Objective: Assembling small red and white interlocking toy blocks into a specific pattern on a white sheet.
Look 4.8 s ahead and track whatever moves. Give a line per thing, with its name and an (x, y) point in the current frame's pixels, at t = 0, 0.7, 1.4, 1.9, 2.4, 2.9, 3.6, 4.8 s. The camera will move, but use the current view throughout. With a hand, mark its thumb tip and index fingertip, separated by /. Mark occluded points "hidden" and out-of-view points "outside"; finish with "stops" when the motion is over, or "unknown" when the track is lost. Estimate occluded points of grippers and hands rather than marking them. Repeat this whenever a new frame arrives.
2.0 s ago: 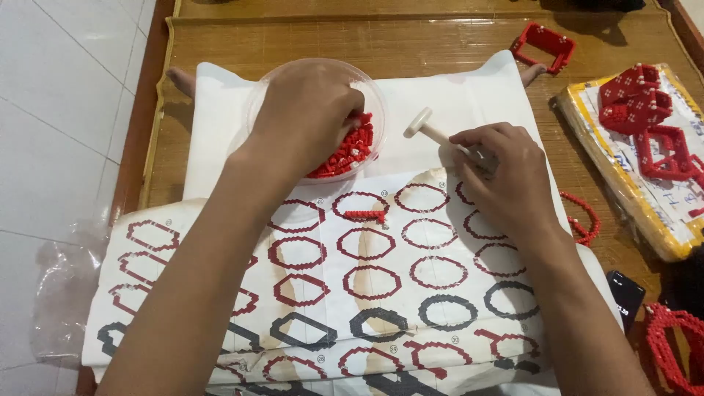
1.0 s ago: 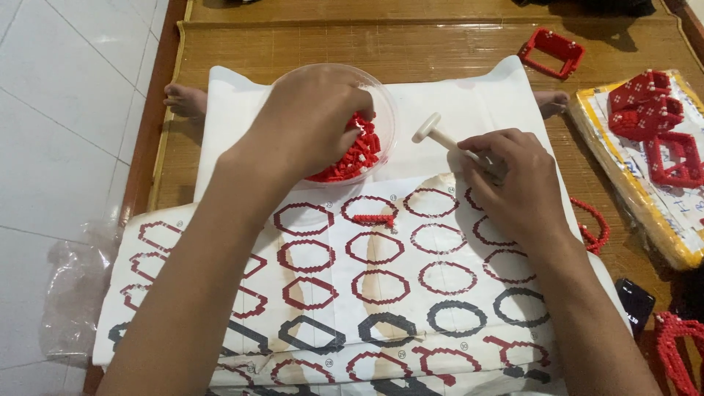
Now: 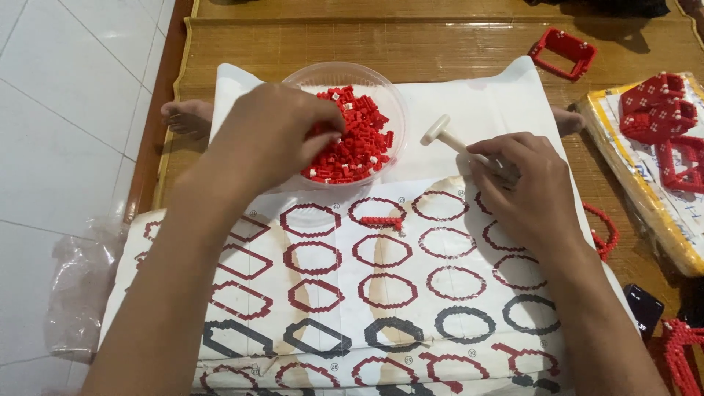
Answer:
small red block: hidden hidden hidden (401, 159) (443, 177) (416, 219) (410, 228) (410, 230)
left hand: (330, 137)/(336, 135) (311, 161)/(315, 164) (320, 144)/(319, 151) (398, 177)/(402, 172) (323, 143)/(334, 108) (384, 228)/(399, 219) stops
right hand: (472, 165)/(469, 151) (473, 167)/(468, 152) (471, 166)/(469, 153) (419, 196)/(419, 152) (445, 189)/(450, 173) (424, 225)/(415, 213) (418, 236)/(411, 222) (420, 233)/(413, 219)

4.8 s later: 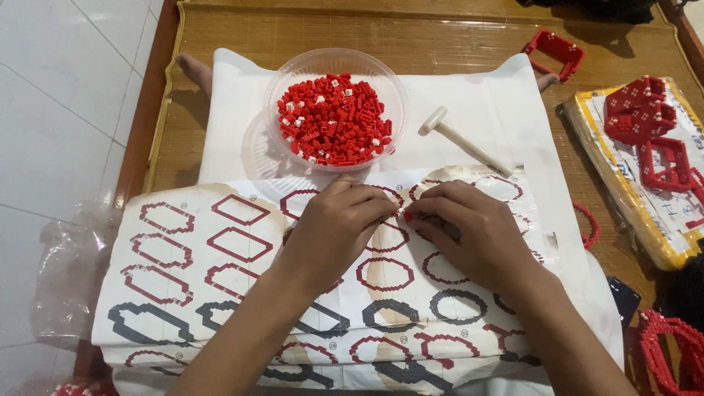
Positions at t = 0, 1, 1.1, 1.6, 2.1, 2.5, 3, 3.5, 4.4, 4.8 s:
small white mallet: (466, 144) (466, 144) (466, 144) (442, 192) (444, 206) (462, 196) (436, 212) (434, 206) (461, 138) (464, 143)
right hand: (418, 220)/(411, 206) (419, 227)/(407, 220) (461, 162)/(455, 152) (453, 206)/(432, 187) (454, 213)/(433, 204) (466, 205)/(457, 194) (449, 222)/(430, 217) (456, 215)/(429, 209) (462, 134)/(458, 128) (398, 153)/(400, 147)

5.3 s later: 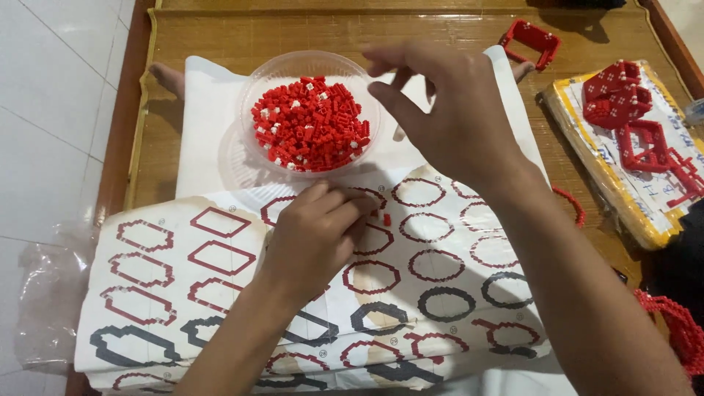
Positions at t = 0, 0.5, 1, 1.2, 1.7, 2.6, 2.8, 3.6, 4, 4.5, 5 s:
left hand: (344, 224)/(373, 203) (343, 167)/(349, 155) (322, 139)/(327, 138) (316, 139)/(322, 143) (309, 130)/(317, 126) (321, 144)/(330, 136) (306, 101)/(308, 92) (296, 89)/(301, 65) (281, 162)/(259, 135) (300, 116)/(301, 110) (401, 131)/(389, 96)
right hand: (374, 89)/(362, 57) (501, 66)/(502, 55) (510, 70)/(510, 61) (510, 69)/(509, 61) (505, 70)/(500, 64) (495, 75)/(491, 66) (496, 75)/(491, 67) (492, 76)/(488, 69) (490, 75)/(484, 70) (490, 75)/(484, 69) (414, 143)/(423, 104)

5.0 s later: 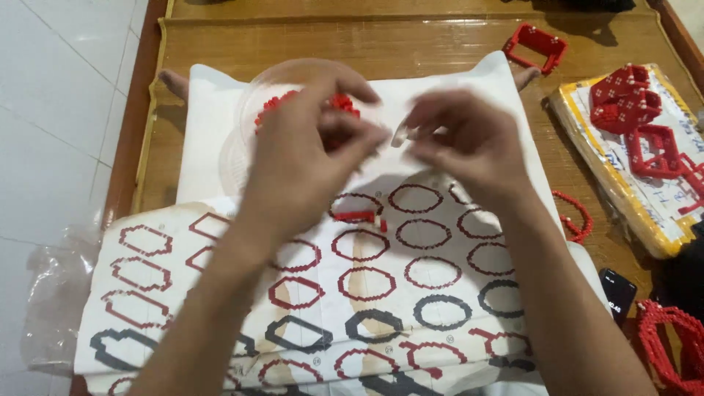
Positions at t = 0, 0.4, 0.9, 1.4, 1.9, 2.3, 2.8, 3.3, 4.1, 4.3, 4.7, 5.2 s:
small red block: (383, 225) (383, 225) (383, 225) (385, 223) (385, 223) (385, 222) (384, 223) (376, 220) (364, 215) stops
small white block: (387, 136) (392, 166) (398, 212) (393, 225) (393, 224) (393, 224) hidden hidden hidden hidden hidden hidden
left hand: (392, 141)/(378, 106) (397, 175)/(376, 154) (372, 227)/(376, 216) (376, 220)/(378, 214) (375, 220)/(379, 216) (375, 220)/(379, 218) (375, 220)/(378, 216) (375, 225)/(376, 214) (374, 229)/(382, 217) (377, 239)/(391, 224) (369, 243)/(388, 229) (352, 249)/(376, 231)
right hand: (408, 152)/(416, 113) (392, 189)/(394, 154) (405, 228)/(398, 216) (398, 236)/(390, 221) (398, 233)/(393, 219) (398, 233)/(393, 219) (390, 227)/(390, 227) (398, 236)/(391, 236) (430, 128)/(426, 110) (441, 124)/(434, 110) (437, 129)/(433, 117) (421, 137)/(423, 130)

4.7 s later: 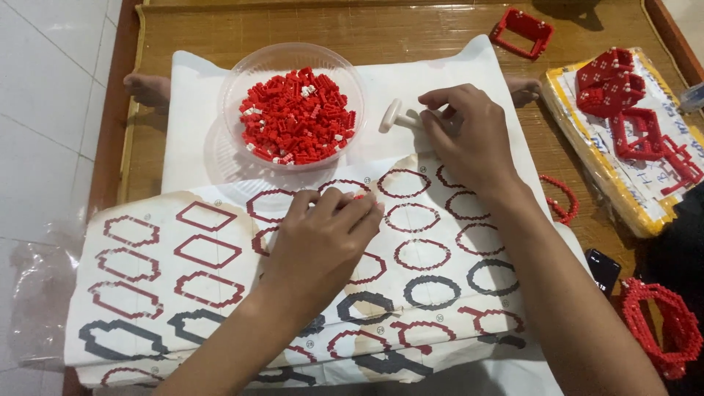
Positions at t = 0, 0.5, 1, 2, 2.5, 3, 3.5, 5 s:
red block strip assembly: (357, 197) hidden hidden hidden (328, 195) stops
left hand: (361, 226)/(380, 212) (344, 233)/(368, 214) (338, 231)/(354, 207) (344, 235)/(360, 210) (283, 114)/(307, 122) (311, 130)/(307, 130) (302, 121)/(310, 104) (256, 128)/(263, 120)
right hand: (427, 111)/(422, 99) (410, 119)/(412, 112) (408, 115)/(412, 111) (409, 117)/(412, 110) (408, 123)/(414, 118) (410, 122)/(414, 119) (408, 123)/(414, 119) (419, 122)/(416, 108)

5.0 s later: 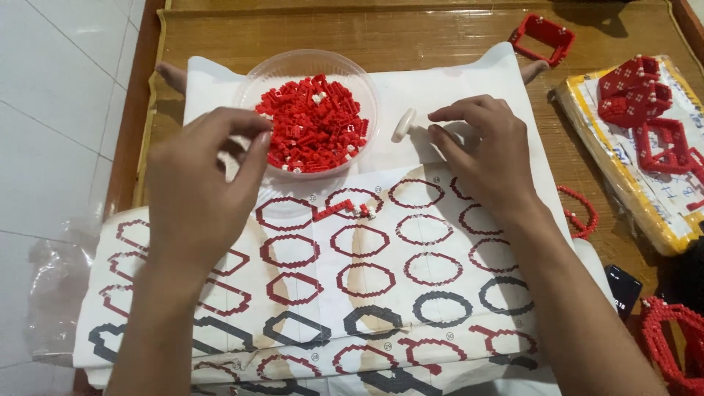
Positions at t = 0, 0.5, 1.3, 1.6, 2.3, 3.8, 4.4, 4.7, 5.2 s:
small red block: hidden hidden (406, 135) (408, 142) (442, 133) (398, 165) (381, 207) (375, 210) (373, 210)
left hand: (267, 137)/(274, 130) (292, 125)/(300, 139) (398, 140)/(396, 144) (406, 147)/(413, 144) (341, 153)/(347, 140) (348, 218)/(362, 207) (357, 214)/(361, 211) stops
right hand: (433, 132)/(430, 118) (436, 131)/(431, 121) (413, 143)/(413, 126) (420, 136)/(414, 133) (442, 138)/(444, 131) (405, 172)/(396, 159) (392, 210)/(384, 204) (383, 214)/(379, 205) (382, 216)/(374, 207)

